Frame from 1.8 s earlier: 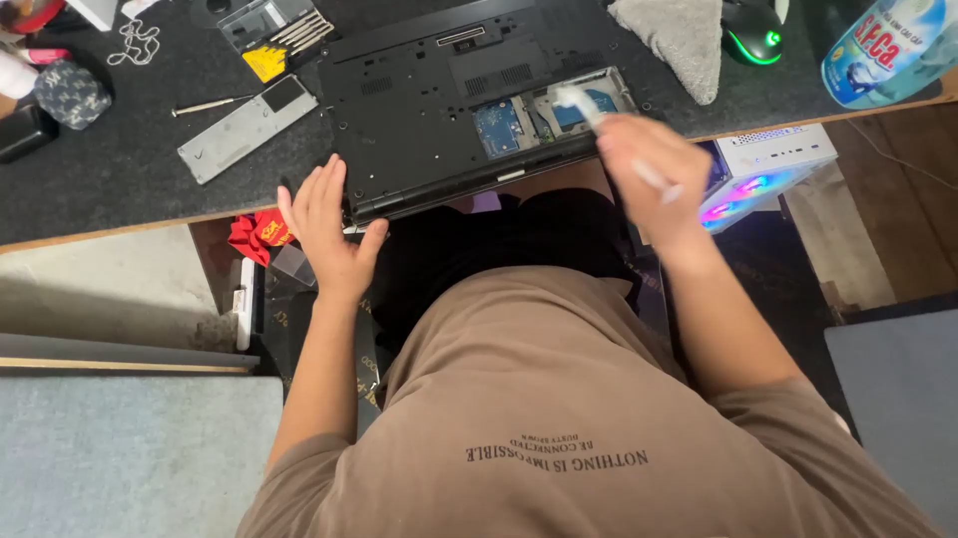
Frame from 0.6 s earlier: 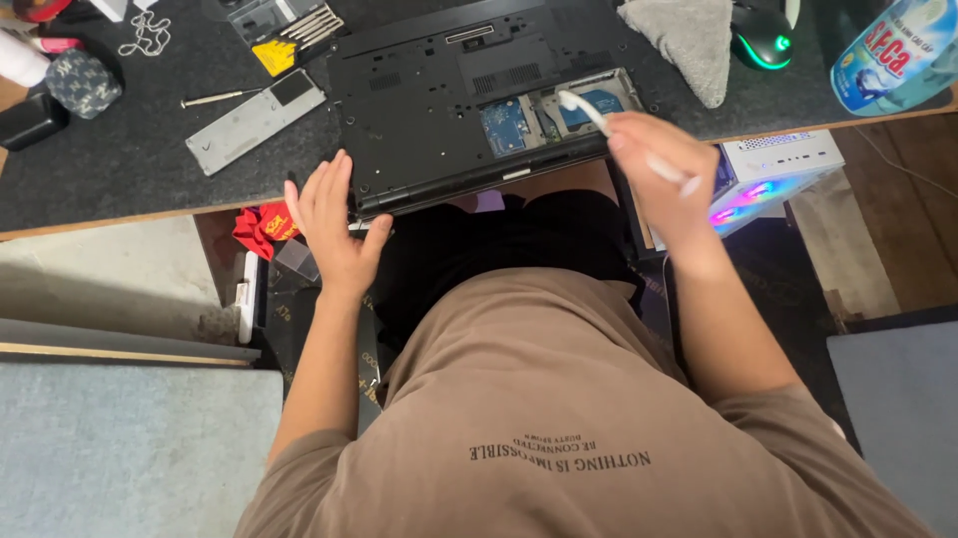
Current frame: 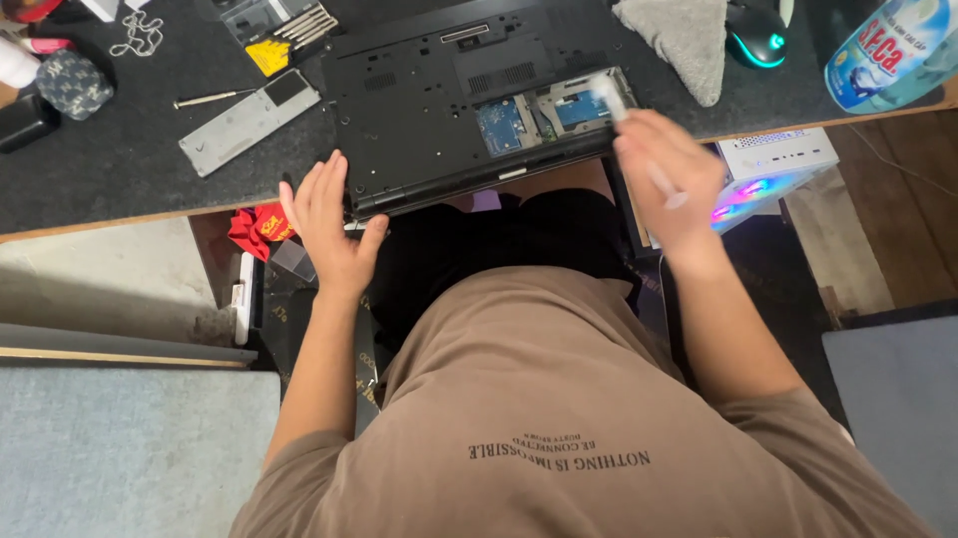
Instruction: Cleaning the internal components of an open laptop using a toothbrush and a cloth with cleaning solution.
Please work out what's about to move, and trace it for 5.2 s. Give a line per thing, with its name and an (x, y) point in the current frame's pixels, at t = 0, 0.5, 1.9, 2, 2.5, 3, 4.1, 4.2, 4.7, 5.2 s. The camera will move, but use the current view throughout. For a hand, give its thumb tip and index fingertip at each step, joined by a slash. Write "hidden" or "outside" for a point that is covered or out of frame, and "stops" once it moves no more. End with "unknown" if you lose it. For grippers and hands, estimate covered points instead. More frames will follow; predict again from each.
white toothbrush: (638, 142) (599, 151) (631, 146) (620, 145) (648, 129) (665, 155) (640, 165) (655, 161) (632, 156) (621, 160)
right hand: (617, 137)/(615, 131) (575, 148)/(574, 140) (610, 143)/(606, 136) (600, 141)/(596, 134) (633, 119)/(629, 116) (652, 136)/(634, 132) (658, 146)/(629, 136) (687, 139)/(646, 137) (648, 122)/(610, 126) (630, 139)/(608, 134)

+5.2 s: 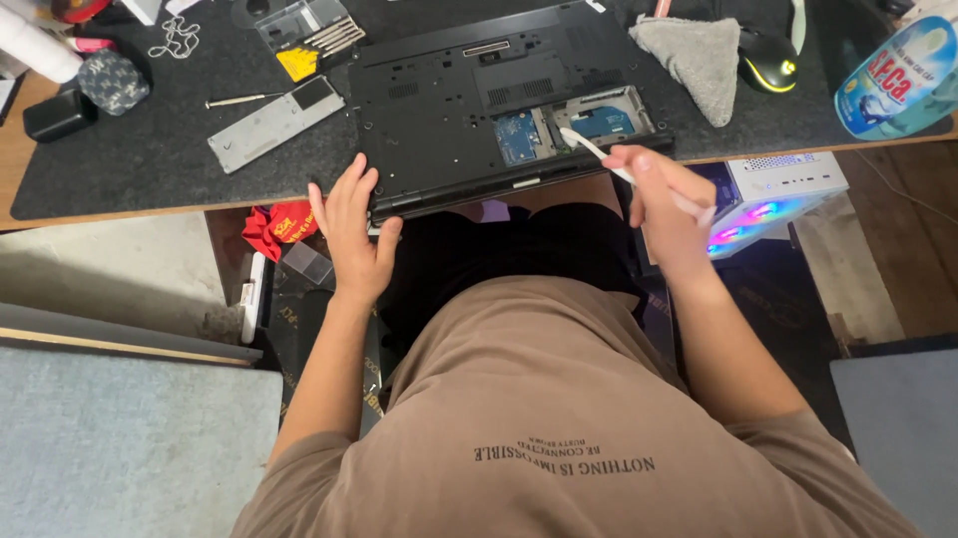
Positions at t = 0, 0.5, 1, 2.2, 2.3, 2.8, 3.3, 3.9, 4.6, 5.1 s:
white toothbrush: (635, 175) (615, 157) (668, 155) (652, 161) (606, 166) (405, 155) (363, 155) (374, 158) stops
gray cleaning cloth: (696, 60) (696, 60) (696, 60) (696, 60) (696, 60) (696, 60) (675, 27) (563, 109) (609, 153) (566, 129)
left hand: (403, 219)/(376, 170) (403, 219)/(377, 171) (403, 218)/(378, 171) (432, 210)/(415, 174) (504, 259)/(487, 187) (458, 164)/(463, 156) (405, 155)/(406, 160) (427, 171)/(415, 155) stops
right hand: (645, 155)/(623, 149) (617, 143)/(599, 130) (658, 139)/(644, 140) (632, 170)/(663, 168) (573, 201)/(620, 192) (601, 119)/(610, 78) (694, 26)/(700, 22) (567, 115)/(570, 108) (568, 134)/(565, 144) (555, 139)/(563, 141)

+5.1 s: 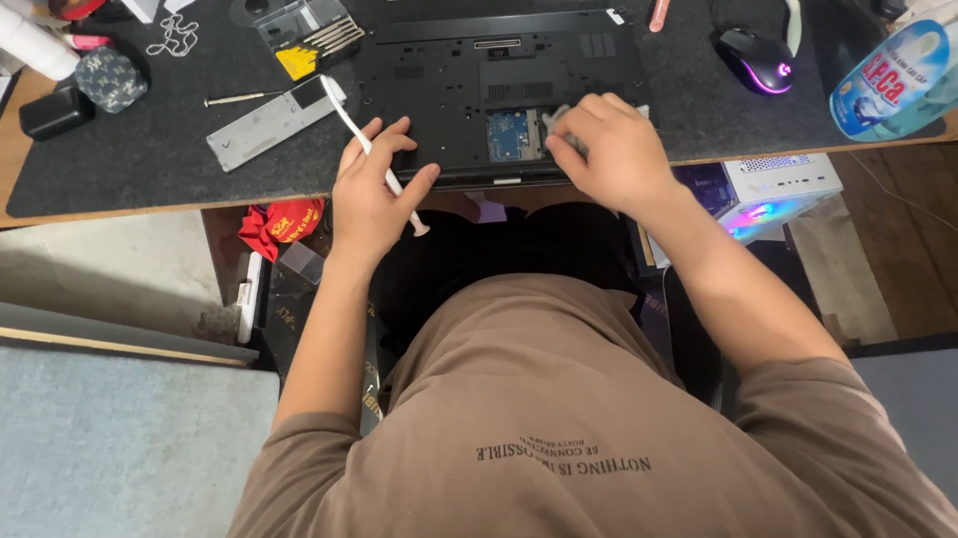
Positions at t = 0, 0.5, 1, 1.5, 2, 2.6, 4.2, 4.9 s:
white toothbrush: (373, 154) (375, 157) (373, 153) (371, 152) (373, 157) (377, 159) (383, 164) (625, 151)
gray cleaning cloth: (566, 129) (642, 89) (566, 127) (583, 170) (620, 152) hidden hidden (684, 96)
left hand: (432, 171)/(414, 155) (433, 171)/(415, 156) (432, 170)/(413, 153) (432, 170)/(416, 154) (431, 172)/(416, 158) (449, 184)/(417, 153) (454, 183)/(423, 154) (588, 400)/(619, 249)
right hand: (554, 138)/(562, 141) (651, 43)/(645, 52) (559, 127)/(548, 116) (559, 117)/(551, 128) (585, 120)/(571, 121) (618, 130)/(635, 134) unknown

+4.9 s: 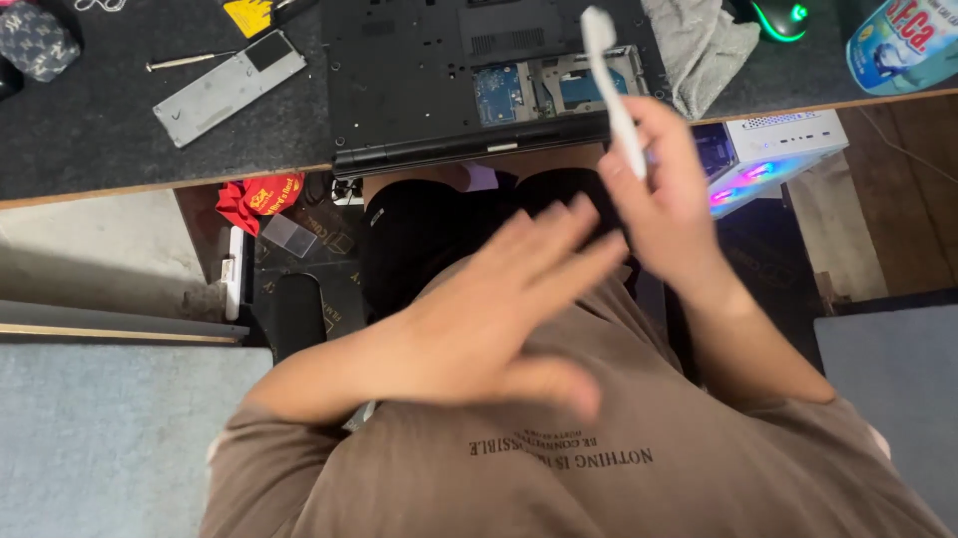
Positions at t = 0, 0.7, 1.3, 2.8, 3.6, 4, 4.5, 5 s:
white toothbrush: (621, 120) (577, 139) (574, 140) (559, 128) (538, 142) (528, 141) (566, 113) (585, 71)
left hand: (581, 403)/(614, 237) (569, 494)/(667, 459) (444, 187)/(412, 109) (465, 177)/(431, 132) stops
right hand: (610, 160)/(617, 109) (596, 166)/(597, 136) (583, 147)/(573, 133) (574, 132)/(558, 125) (554, 149)/(557, 161) (540, 155)/(537, 153) (578, 115)/(561, 101) (599, 74)/(578, 64)

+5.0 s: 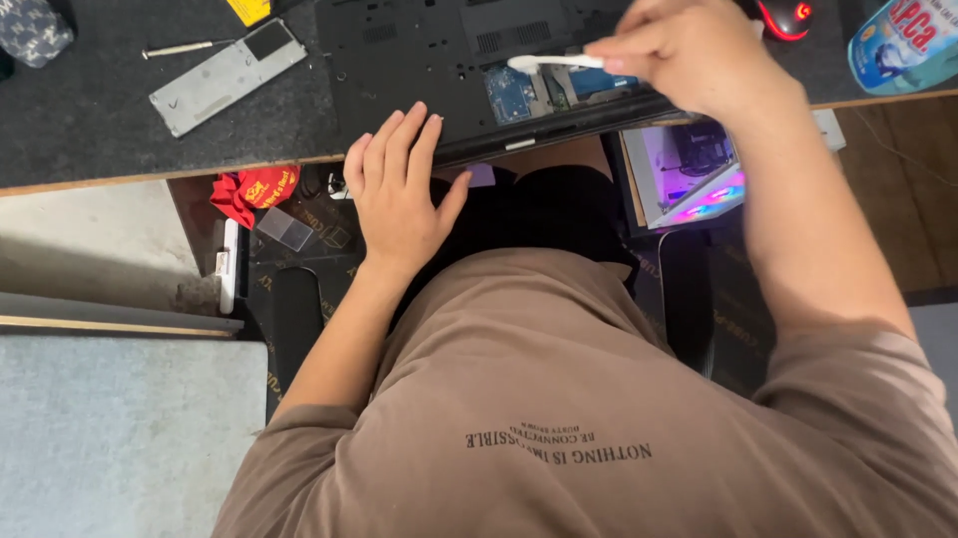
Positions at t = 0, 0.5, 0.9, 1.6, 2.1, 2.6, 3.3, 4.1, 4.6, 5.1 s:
white toothbrush: (591, 61) (567, 54) (585, 46) (585, 58) (606, 61) (579, 63) (605, 63) (591, 127) (558, 120) (567, 133)
right hand: (605, 64)/(584, 53) (588, 50)/(560, 41) (605, 43)/(575, 36) (607, 51)/(577, 49) (647, 58)/(597, 56) (623, 58)/(579, 56) (641, 63)/(611, 69) (601, 134)/(598, 128) (572, 136)/(575, 136) (585, 148)/(580, 137)

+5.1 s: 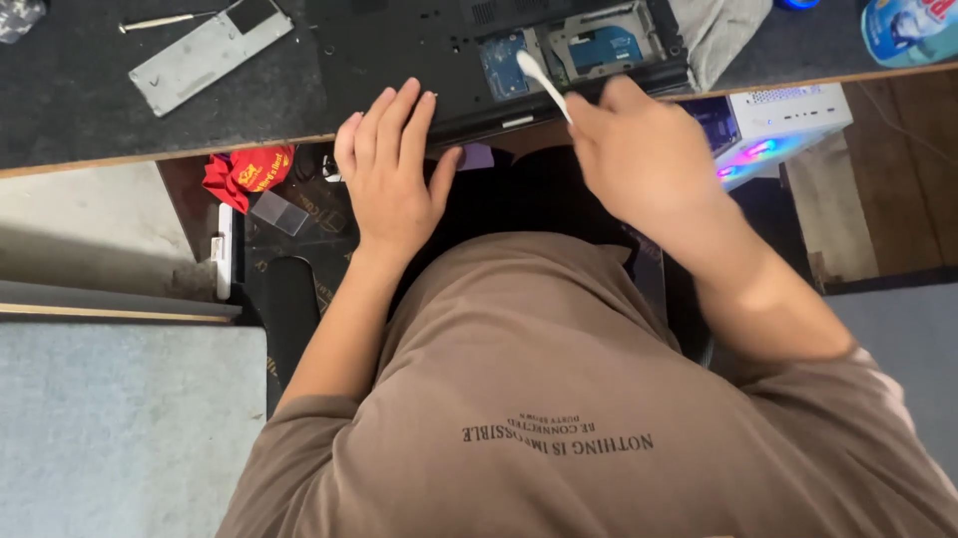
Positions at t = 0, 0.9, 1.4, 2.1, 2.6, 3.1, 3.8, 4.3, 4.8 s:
white toothbrush: (567, 111) (577, 120) (567, 88) (566, 36) (550, 92) (515, 103) (512, 100) (586, 34) (565, 35)
left hand: (455, 141)/(429, 99) (456, 140)/(428, 100) (448, 137)/(428, 100) (449, 137)/(431, 99) (446, 145)/(448, 73) (448, 94)/(456, 59) (450, 100)/(454, 55) (443, 122)/(457, 60) (452, 130)/(459, 61)
right hand: (585, 126)/(580, 115) (589, 129)/(585, 125) (588, 100)/(590, 97) (617, 33)/(567, 24) (560, 99)/(557, 89) (531, 120)/(535, 116) (541, 127)/(535, 112) (628, 23)/(571, 26) (616, 26)/(558, 23)

